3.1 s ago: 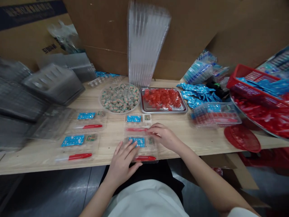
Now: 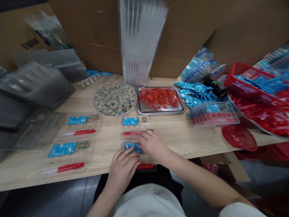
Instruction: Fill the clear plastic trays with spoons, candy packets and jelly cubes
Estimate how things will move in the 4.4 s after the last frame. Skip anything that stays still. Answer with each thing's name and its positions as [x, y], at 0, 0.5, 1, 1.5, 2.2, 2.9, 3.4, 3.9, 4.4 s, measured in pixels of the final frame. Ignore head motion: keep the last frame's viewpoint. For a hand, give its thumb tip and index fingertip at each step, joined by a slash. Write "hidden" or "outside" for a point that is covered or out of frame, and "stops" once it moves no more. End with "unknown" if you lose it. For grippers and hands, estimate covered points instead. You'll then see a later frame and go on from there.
red jelly cube: hidden [157, 107] [155, 134] [162, 143] [159, 130] [165, 135] [167, 140] [145, 134] hidden
left hand: [136, 162]/[141, 160] [136, 155]/[140, 148] [155, 137]/[152, 135] [167, 145]/[161, 144] [160, 130]/[166, 131] [170, 136]/[168, 135] [172, 145]/[169, 143] [129, 164]/[134, 158] [128, 165]/[133, 156]
right hand: [140, 145]/[141, 144] [154, 113]/[156, 102] [160, 136]/[157, 134] [166, 140]/[161, 141] [177, 142]/[173, 139] [260, 136]/[254, 133] [206, 142]/[202, 131] [146, 138]/[142, 132] [138, 140]/[136, 138]

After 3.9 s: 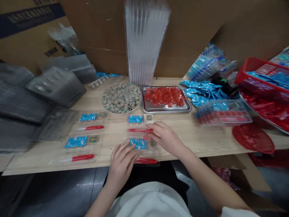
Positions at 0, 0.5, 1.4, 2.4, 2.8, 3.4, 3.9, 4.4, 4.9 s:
clear plastic jelly insert: [140, 137] [140, 139] [139, 139] [144, 139] [144, 139] [139, 138] [146, 119] [145, 154] [145, 155]
red jelly cube: [154, 138] [154, 138] [154, 138] [154, 138] [154, 138] [156, 128] [159, 118] [160, 159] [157, 157]
red jelly cube: [148, 138] [148, 138] [148, 138] [148, 138] [148, 138] [150, 128] [152, 119] [153, 157] [152, 155]
red jelly cube: [149, 131] hidden hidden hidden [143, 139] [144, 128] [144, 119] [145, 154] [145, 154]
red jelly cube: hidden hidden hidden [142, 135] [141, 163] [128, 137] [132, 120] [131, 149] [132, 152]
left hand: [133, 158]/[139, 153] [133, 159]/[137, 151] [130, 158]/[133, 156] [138, 144]/[138, 134] [141, 159]/[137, 156] [123, 156]/[126, 154] [127, 137]/[126, 127] [128, 150]/[130, 143] [131, 154]/[125, 144]
right hand: [150, 134]/[146, 128] [142, 136]/[140, 134] [133, 142]/[132, 141] [142, 136]/[144, 133] [145, 168]/[138, 166] [135, 137]/[132, 131] [169, 130]/[162, 127] [163, 148]/[158, 144] [161, 143]/[160, 138]

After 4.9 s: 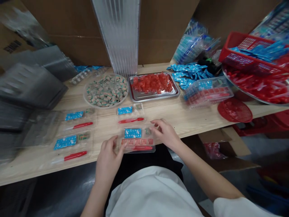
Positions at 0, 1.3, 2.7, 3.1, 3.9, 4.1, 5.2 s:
clear plastic jelly insert: hidden [75, 75] [136, 133] stops
red jelly cube: hidden hidden [152, 83] [148, 105] [154, 111] [152, 114] [160, 118]
left hand: [123, 144]/[117, 136] [69, 86]/[67, 80] [129, 153]/[131, 142] [133, 120]/[132, 109] [148, 110]/[152, 108] [146, 112]/[148, 111] [126, 121]/[124, 117]
right hand: [152, 128]/[151, 124] [155, 121]/[153, 119] [150, 88]/[149, 82] [148, 105]/[147, 101] [154, 109]/[154, 109] [153, 114]/[154, 114] [161, 117]/[157, 117]

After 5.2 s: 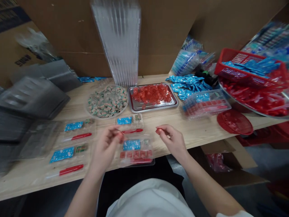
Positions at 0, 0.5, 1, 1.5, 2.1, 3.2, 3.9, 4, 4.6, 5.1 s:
red jelly cube: [158, 131] [149, 150] [148, 147] [148, 144] [147, 142] stops
red jelly cube: [121, 137] [141, 153] [138, 156] [141, 153] [142, 143] stops
red jelly cube: hidden hidden hidden hidden hidden [142, 109] [135, 131] [135, 131] [136, 133] [136, 163]
left hand: [124, 135]/[123, 130] [139, 156]/[144, 147] [136, 159]/[142, 154] [139, 157]/[139, 158] [133, 163]/[137, 162] [124, 143]/[125, 136] [135, 134]/[132, 129] [135, 134]/[134, 128] [137, 136]/[136, 130] [138, 159]/[135, 161]
right hand: [159, 130]/[156, 130] [154, 152]/[148, 144] [151, 150]/[145, 144] [143, 153]/[139, 149] [142, 109]/[142, 107] [141, 113]/[142, 105] [141, 135]/[138, 133] [141, 134]/[138, 133] [140, 136]/[138, 134] [143, 166]/[135, 162]

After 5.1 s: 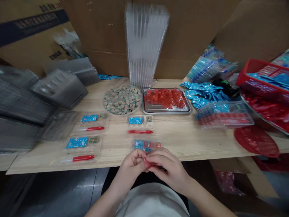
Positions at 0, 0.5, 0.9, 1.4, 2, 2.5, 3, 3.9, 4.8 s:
clear tray with spoon and candy packets: [140, 125] [140, 125] [140, 125] [140, 125] [140, 125] [140, 125] [140, 125] [140, 125] [167, 125]
clear plastic jelly insert: [147, 145] [145, 146] [147, 145] [146, 143] [146, 143] [143, 144] [142, 143] [142, 130] [168, 128]
red jelly cube: [158, 145] [158, 145] [158, 145] [158, 145] [158, 145] [158, 145] [155, 138] [150, 128] [179, 130]
red jelly cube: [152, 145] [152, 145] [152, 145] [152, 145] hidden hidden hidden [144, 129] [173, 130]
red jelly cube: [148, 163] [147, 155] [146, 149] [146, 143] hidden hidden hidden [139, 130] [168, 129]
red jelly cube: hidden hidden hidden [159, 105] [145, 156] [130, 144] [130, 143] hidden [155, 127]
left hand: [149, 160]/[146, 161] [136, 167]/[140, 162] [136, 163]/[141, 161] [137, 146]/[142, 140] [147, 152]/[141, 146] [128, 164]/[132, 162] [128, 162]/[132, 161] [130, 127]/[125, 124] [155, 127]/[149, 118]
right hand: [153, 168]/[147, 163] [141, 144]/[138, 144] [139, 141]/[136, 137] [158, 106]/[156, 108] [148, 159]/[143, 153] [132, 145]/[130, 144] [144, 142]/[138, 134] [155, 120]/[154, 121] [183, 131]/[180, 126]

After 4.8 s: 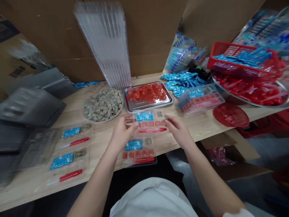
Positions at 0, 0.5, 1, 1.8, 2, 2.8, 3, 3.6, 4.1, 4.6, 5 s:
clear tray with spoon and candy packets: [138, 151] [139, 155] [206, 93] hidden hidden hidden hidden hidden hidden hidden hidden
clear tray with spoon and candy packets: [149, 121] [139, 150] [210, 85] [204, 89] stops
clear tray with spoon and candy packets: [68, 167] [68, 167] [67, 167] [66, 167] [69, 166] [122, 155] [126, 154] stops
clear tray with spoon and candy packets: [76, 136] [76, 136] [76, 136] [76, 136] [78, 137] [124, 128] stops
clear plastic jelly insert: [138, 154] [141, 159] [209, 94] hidden hidden hidden hidden hidden hidden hidden hidden
clear plastic jelly insert: [150, 124] [140, 155] [211, 89] [207, 91] stops
clear plastic jelly insert: hidden hidden hidden hidden hidden hidden hidden [93, 98] [124, 147] [124, 149] [124, 151]
red jelly cube: [163, 123] [153, 152] hidden hidden hidden hidden hidden hidden hidden hidden hidden
red jelly cube: [158, 124] [148, 154] hidden hidden hidden hidden hidden hidden hidden hidden hidden
red jelly cube: [151, 124] [140, 155] hidden hidden hidden hidden hidden hidden hidden hidden hidden
red jelly cube: [138, 125] [127, 157] hidden hidden hidden hidden hidden hidden hidden hidden hidden
red jelly cube: hidden hidden hidden hidden hidden hidden hidden hidden [141, 106] [137, 149] [137, 151]
right hand: [165, 123]/[163, 118] [158, 157]/[155, 151] [234, 85]/[227, 86] unknown

